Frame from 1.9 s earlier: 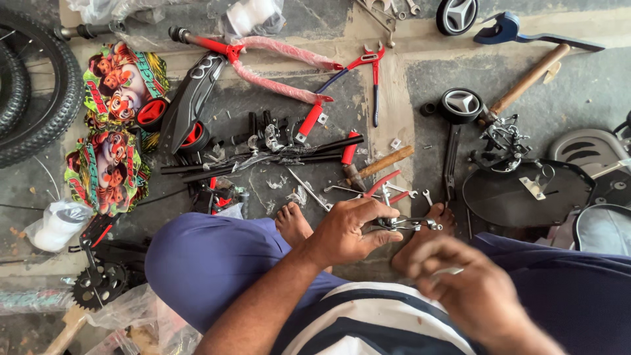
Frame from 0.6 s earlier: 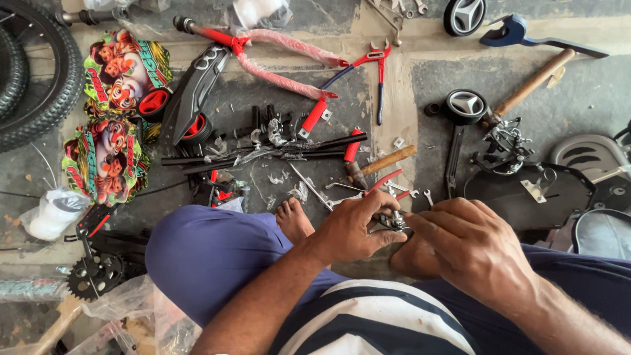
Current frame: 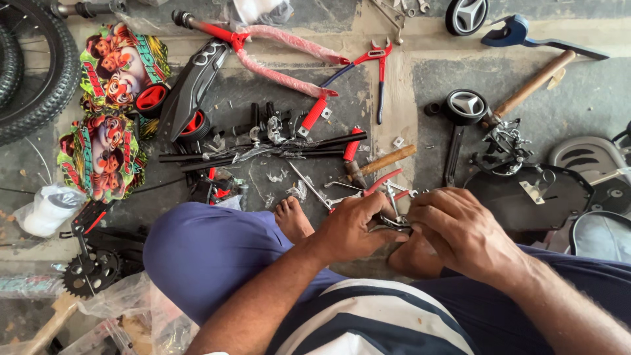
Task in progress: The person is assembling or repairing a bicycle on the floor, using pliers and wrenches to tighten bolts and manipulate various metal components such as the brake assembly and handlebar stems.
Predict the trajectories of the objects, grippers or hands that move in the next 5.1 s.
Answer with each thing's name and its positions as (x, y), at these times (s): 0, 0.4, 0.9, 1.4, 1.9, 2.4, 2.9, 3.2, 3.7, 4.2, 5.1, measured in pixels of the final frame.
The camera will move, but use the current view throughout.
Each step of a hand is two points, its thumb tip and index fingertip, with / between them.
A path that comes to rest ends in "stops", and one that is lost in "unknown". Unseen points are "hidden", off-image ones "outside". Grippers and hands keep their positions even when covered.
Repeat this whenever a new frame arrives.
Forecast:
left hand: (406, 240)/(393, 213) (405, 239)/(395, 208) (406, 237)/(395, 204) (405, 238)/(399, 204) (404, 239)/(400, 209) (395, 214)/(394, 208) (391, 205)/(392, 202) (391, 208)/(392, 206) (395, 215)/(396, 211) stops
right hand: (420, 231)/(413, 214) (419, 230)/(407, 213) (423, 227)/(410, 211) (418, 235)/(406, 218) (423, 230)/(410, 217) (419, 230)/(408, 216) (417, 233)/(404, 219) (419, 237)/(405, 222) (420, 238)/(408, 224) (424, 243)/(408, 228) (424, 215)/(417, 203)

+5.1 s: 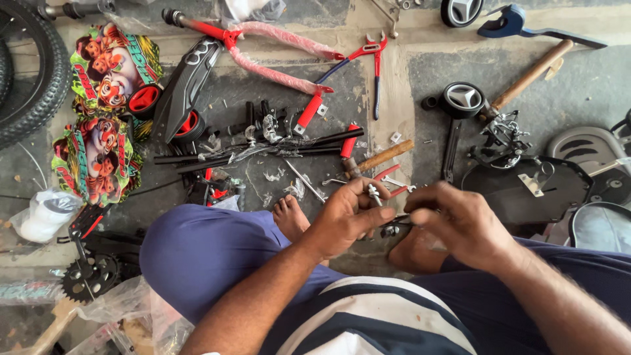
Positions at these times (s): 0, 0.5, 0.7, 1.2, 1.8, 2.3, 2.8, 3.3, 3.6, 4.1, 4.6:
black brake caliper: (394, 227) (400, 223) (398, 222) (399, 226) (400, 230) (401, 246) (406, 238) (403, 257) (393, 263) (336, 289) (303, 321)
curved wire spring: hidden (400, 212) (400, 210) (404, 208) (405, 209) (406, 224) (408, 221) hidden hidden hidden (296, 311)
small silver bolt: (375, 194) (367, 191) (365, 190) hidden hidden hidden hidden hidden hidden (292, 260) (263, 294)
left hand: (390, 213)/(387, 199) (383, 209)/(379, 194) (382, 206)/(379, 190) (387, 208)/(392, 211) (392, 212)/(388, 219) (396, 222)/(390, 230) (392, 209)/(395, 223) (399, 229)/(394, 238) (387, 240)/(378, 246) (312, 285)/(308, 290) (282, 314)/(283, 318)
right hand: (420, 211)/(413, 200) (441, 220)/(409, 206) (417, 222)/(404, 205) (415, 221)/(406, 211) (407, 216)/(412, 212) (413, 215)/(399, 227) (426, 228)/(410, 220) (410, 230)/(400, 233) (398, 241)/(393, 239) (348, 302)/(336, 274) (341, 319)/(314, 293)

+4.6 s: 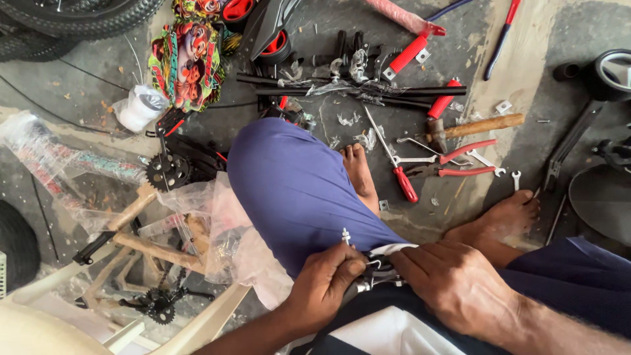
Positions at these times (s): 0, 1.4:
black brake caliper: (380, 275) (360, 280)
small silver bolt: (346, 236) (334, 264)
left hand: (363, 261)/(359, 265) (361, 291)/(361, 294)
right hand: (419, 287)/(397, 252) (366, 286)/(368, 276)

